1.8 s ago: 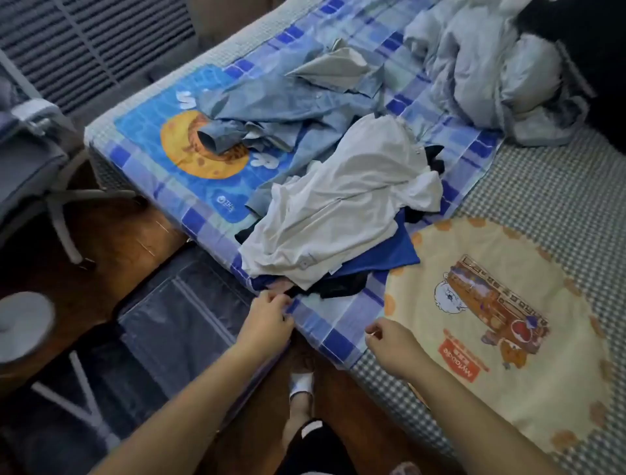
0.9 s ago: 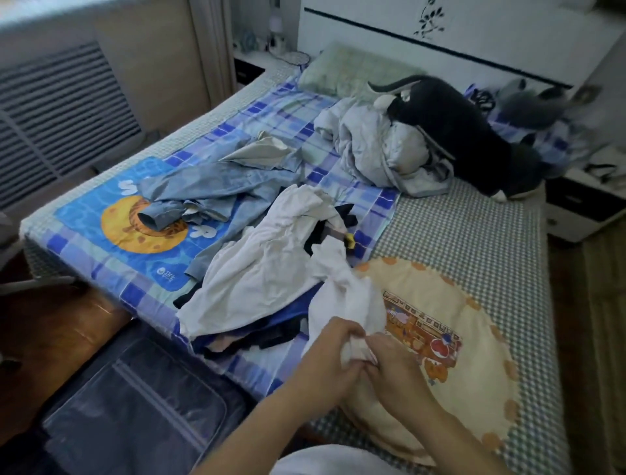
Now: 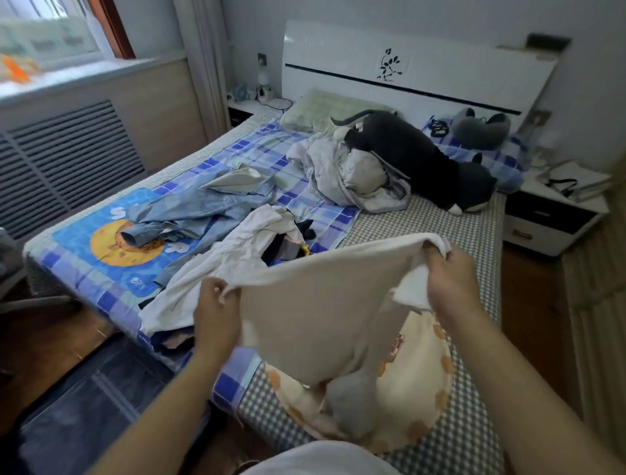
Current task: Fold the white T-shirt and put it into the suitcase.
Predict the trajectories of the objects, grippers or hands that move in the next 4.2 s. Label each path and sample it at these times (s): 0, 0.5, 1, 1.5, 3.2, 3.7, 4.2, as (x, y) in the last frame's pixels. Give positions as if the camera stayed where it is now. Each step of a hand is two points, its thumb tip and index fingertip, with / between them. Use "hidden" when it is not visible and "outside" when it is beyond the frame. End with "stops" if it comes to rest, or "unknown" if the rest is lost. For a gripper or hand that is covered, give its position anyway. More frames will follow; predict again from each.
white T-shirt with small chest print: (328, 318) (330, 308) (409, 171) (355, 327) (301, 330) (315, 330) (308, 384)
left hand: (234, 288)/(231, 292) (248, 202)/(244, 205) (302, 38)/(278, 58) (234, 338)/(247, 338) (223, 345)/(216, 356) (194, 313)/(199, 312) (214, 302)/(224, 291)
right hand: (427, 241)/(415, 247) (449, 273)/(448, 276) (590, 194)/(577, 187) (447, 427)/(443, 413) (405, 244)/(401, 224) (497, 357)/(470, 356) (421, 426)/(412, 414)

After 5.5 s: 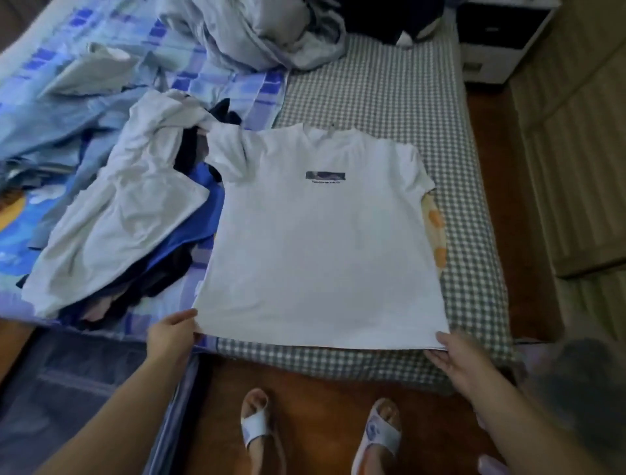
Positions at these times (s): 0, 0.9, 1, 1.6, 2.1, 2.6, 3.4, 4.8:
white T-shirt with small chest print: (321, 240) (313, 251) (313, 251) (322, 224) (328, 218) (320, 243) (316, 240) (290, 243)
left hand: (193, 329)/(197, 318) (305, 270)/(307, 268) (337, 248)/(337, 241) (381, 201)/(370, 181) (385, 172)/(392, 175) (451, 317)/(428, 318) (383, 326)/(385, 319) (329, 298)/(315, 293)
right hand: (434, 338)/(430, 332) (454, 250)/(450, 253) (444, 212)/(443, 214) (449, 199)/(453, 200) (409, 172)/(408, 162) (466, 187)/(460, 187) (436, 179)/(432, 182) (370, 186)/(368, 175)

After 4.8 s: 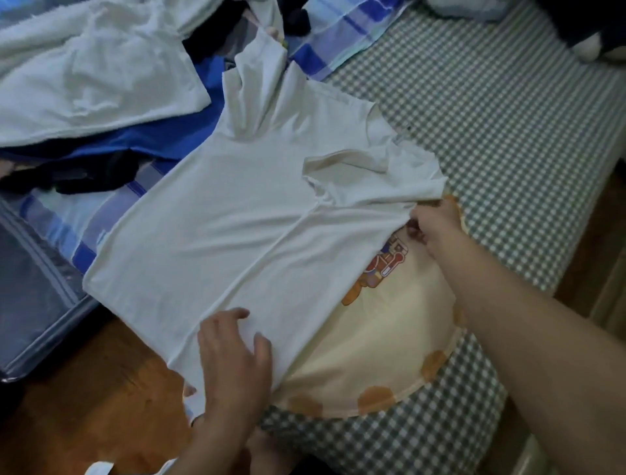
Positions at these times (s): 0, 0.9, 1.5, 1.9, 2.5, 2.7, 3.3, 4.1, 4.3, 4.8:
white T-shirt with small chest print: (269, 225) (298, 213) (297, 209) (296, 214) (292, 214) (293, 217) (273, 208) stops
left hand: (256, 335)/(245, 315) (318, 122)/(315, 129) (294, 119)/(290, 123) (302, 120)/(293, 129) (292, 120)/(291, 127) (382, 146)/(380, 131) (322, 208)/(320, 207) (373, 267)/(359, 269) (374, 273)/(366, 276) (330, 212)/(318, 215)
right hand: (411, 215)/(418, 200) (432, 178)/(432, 162) (442, 148)/(442, 151) (440, 162)/(435, 152) (370, 180)/(382, 152) (381, 172)/(384, 150) (367, 147)/(377, 151) (428, 165)/(433, 162) (436, 157)/(437, 160) (438, 159)/(443, 159)

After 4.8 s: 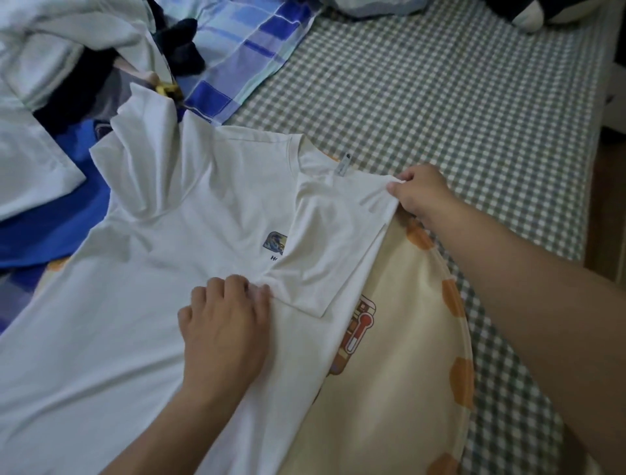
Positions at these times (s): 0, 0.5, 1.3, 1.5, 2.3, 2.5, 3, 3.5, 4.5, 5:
white T-shirt with small chest print: (201, 289) (192, 294) (314, 305) (316, 314) outside outside hidden (218, 360) (230, 470) (282, 370)
left hand: (255, 289)/(244, 293) (254, 335)/(237, 295) outside outside outside outside unknown
right hand: (389, 181)/(396, 178) (321, 180)/(342, 157) (557, 420)/(567, 422) (527, 377)/(527, 373) outside outside unknown

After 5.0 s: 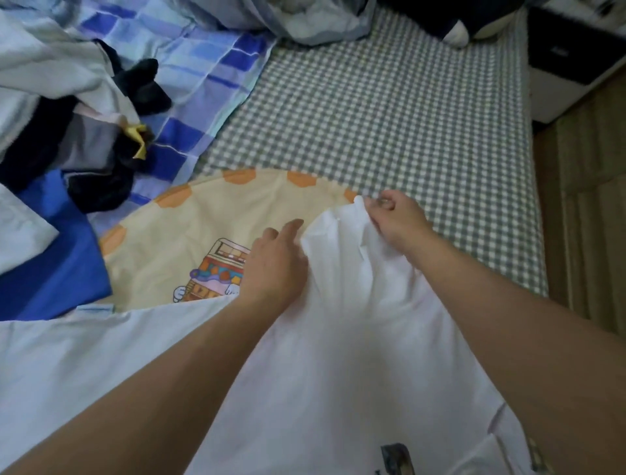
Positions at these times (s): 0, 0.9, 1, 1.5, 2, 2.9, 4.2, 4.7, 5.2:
white T-shirt with small chest print: (303, 392) (313, 380) (310, 385) (307, 379) (318, 370) (306, 378) (261, 396) outside outside
left hand: (296, 252)/(298, 222) (304, 230)/(308, 235) (309, 244)/(315, 240) (296, 221)/(308, 222) (302, 221)/(298, 229) (289, 245)/(283, 251) (146, 328)/(123, 333) outside outside
right hand: (368, 195)/(376, 195) (394, 176)/(378, 173) (385, 180)/(369, 177) (410, 174)/(397, 176) (406, 164)/(395, 172) (428, 257)/(431, 258) (310, 233)/(326, 231) (474, 467)/(498, 440) outside

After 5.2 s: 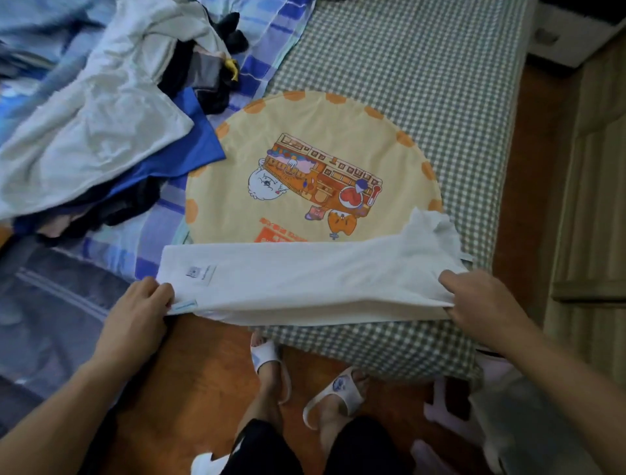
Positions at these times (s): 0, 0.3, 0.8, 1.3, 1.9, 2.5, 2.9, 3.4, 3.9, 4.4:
white T-shirt with small chest print: (318, 279) (315, 284) (313, 275) (314, 203) (305, 204) (329, 205) (336, 207) (336, 209) (339, 207) (328, 208)
left hand: (158, 317)/(162, 307) (197, 305)/(196, 284) (207, 232)/(194, 235) (259, 214)/(260, 190) (334, 261)/(359, 226) (350, 285)/(347, 279) (413, 272)/(419, 246) (426, 298)/(409, 284) (415, 286)/(399, 290) (344, 276)/(340, 292)
right hand: (458, 314)/(455, 298) (411, 309)/(424, 308) (433, 231)/(436, 230) (410, 225)/(439, 219) (405, 290)/(411, 290) (459, 216)/(459, 213) (447, 196)/(451, 189) (476, 192)/(469, 181) (455, 218)/(452, 229) (429, 267)/(435, 278)

